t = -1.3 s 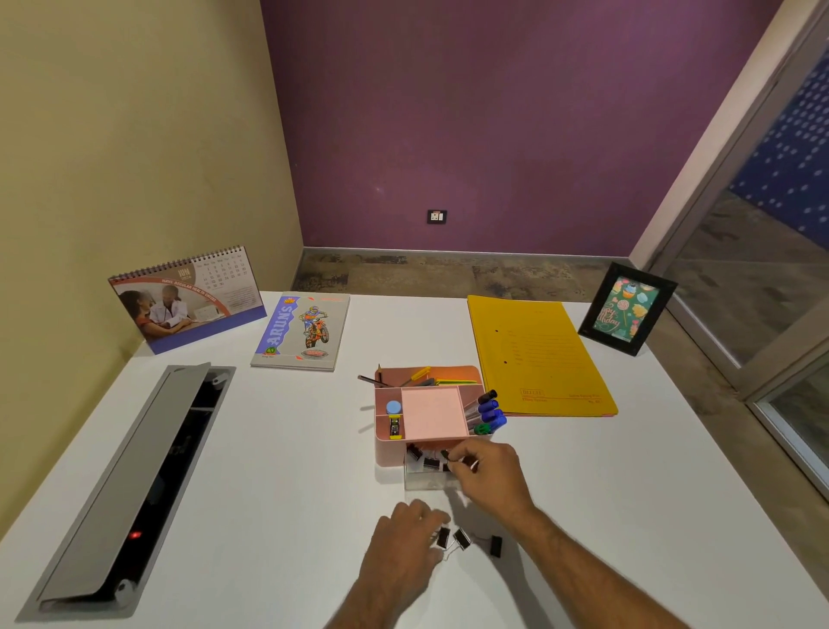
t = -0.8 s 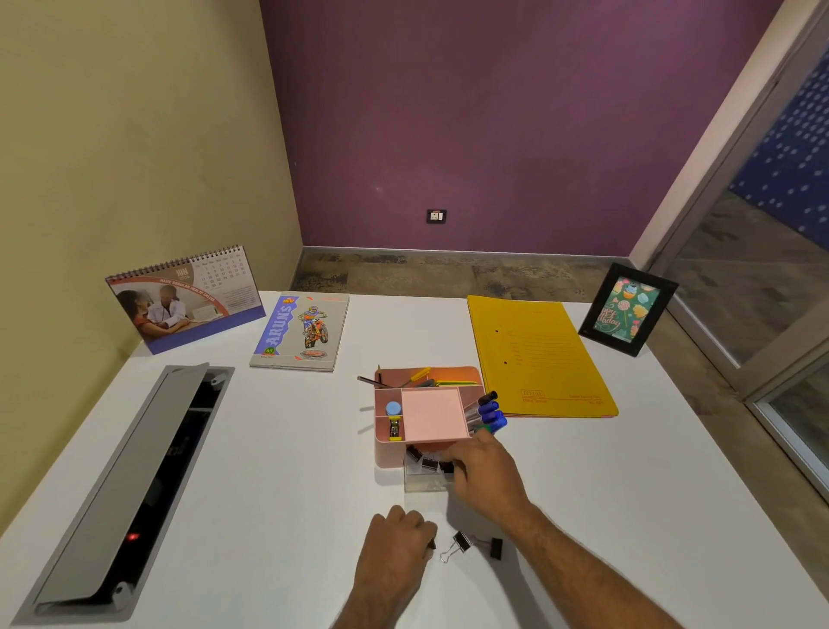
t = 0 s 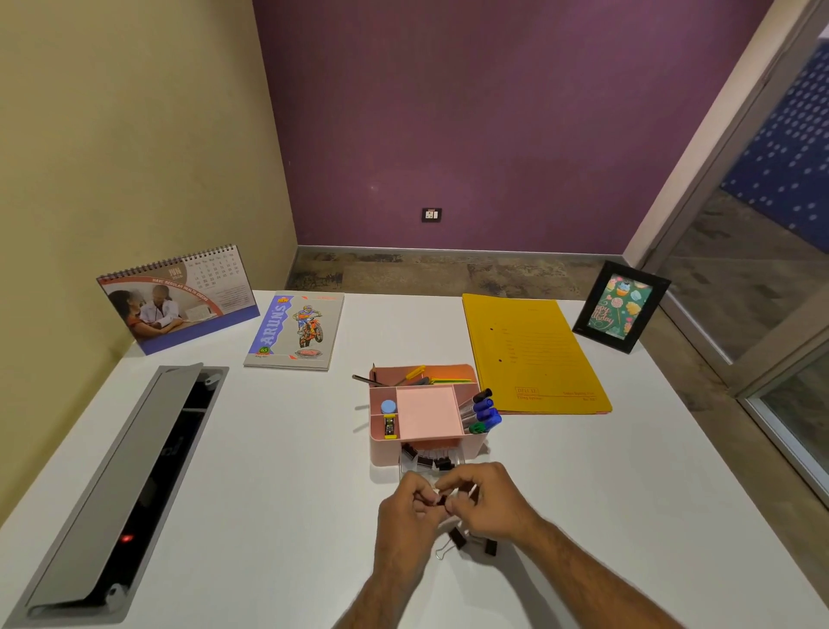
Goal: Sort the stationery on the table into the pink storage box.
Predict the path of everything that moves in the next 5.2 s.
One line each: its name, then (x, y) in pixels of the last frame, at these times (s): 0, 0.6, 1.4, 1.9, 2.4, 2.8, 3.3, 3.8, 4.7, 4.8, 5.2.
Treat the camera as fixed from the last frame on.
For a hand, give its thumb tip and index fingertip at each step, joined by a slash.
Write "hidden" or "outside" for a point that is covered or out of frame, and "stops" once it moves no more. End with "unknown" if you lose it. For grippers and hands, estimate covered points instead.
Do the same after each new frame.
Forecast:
black binder clip: (442, 499) (465, 454) hidden hidden hidden hidden hidden hidden hidden hidden hidden
black binder clip: (456, 538) (457, 536) (431, 508) (434, 481) (443, 459) hidden hidden hidden hidden hidden hidden
black binder clip: (490, 547) (490, 547) (490, 547) (490, 547) (490, 547) (490, 547) (490, 543) (456, 533) hidden hidden hidden
left hand: (449, 514)/(435, 507) (458, 548)/(459, 519) (440, 515)/(437, 481) (443, 502)/(431, 479) (413, 536)/(386, 500) (411, 540)/(385, 501) (413, 539)/(388, 513) (447, 544)/(435, 517) (425, 468)/(433, 444) (424, 465)/(430, 440) (423, 466)/(425, 447)
right hand: (453, 502)/(433, 491) (457, 454)/(448, 451) (453, 478)/(439, 475) (438, 487)/(430, 470) (434, 456)/(429, 449) (453, 469)/(447, 458) (488, 562)/(488, 538) (458, 558)/(457, 540) (447, 537)/(464, 524) stops

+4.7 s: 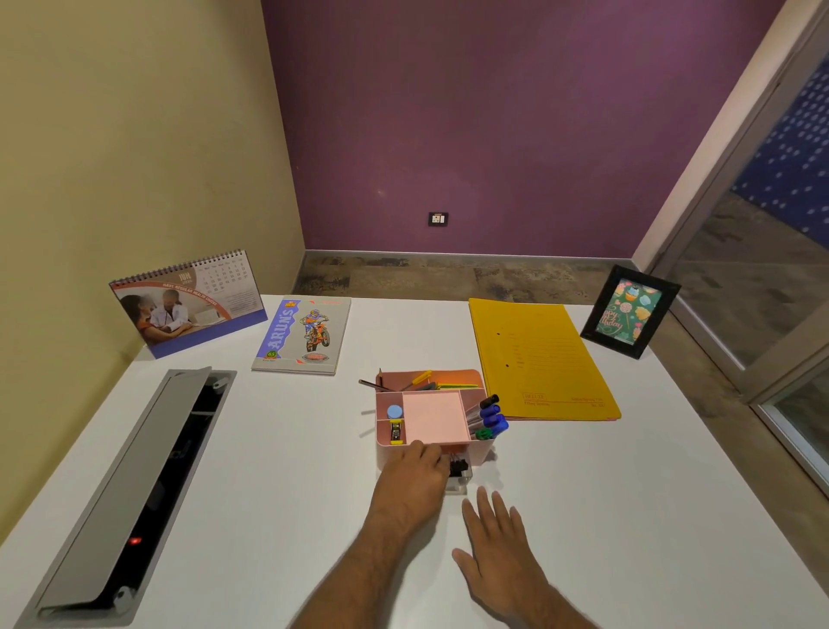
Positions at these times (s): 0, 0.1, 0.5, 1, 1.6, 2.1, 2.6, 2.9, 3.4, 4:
clear plastic drawer: (453, 475) (453, 475) (453, 475) (453, 475) (432, 444) (429, 430) (420, 403) (412, 326) (407, 287) (405, 289)
pink storage box: (434, 420) (434, 420) (434, 420) (434, 420) (435, 419) (434, 418) (426, 410) (417, 353) (411, 320) (411, 323)
left hand: (432, 475)/(439, 450) (430, 472)/(437, 446) (429, 472)/(431, 453) (433, 485)/(385, 432) (409, 459)/(381, 433) (390, 429)/(384, 423) (365, 422)/(373, 406) (361, 362)/(371, 351) (363, 323)/(375, 321) (378, 319)/(368, 322)
right hand: (454, 545)/(471, 532) (452, 543)/(470, 533) (453, 546)/(470, 532) (452, 503)/(501, 450) (459, 457)/(490, 431) (455, 457)/(483, 427) (452, 455)/(470, 419) (441, 397)/(457, 366) (432, 354)/(448, 326) (431, 359)/(450, 331)

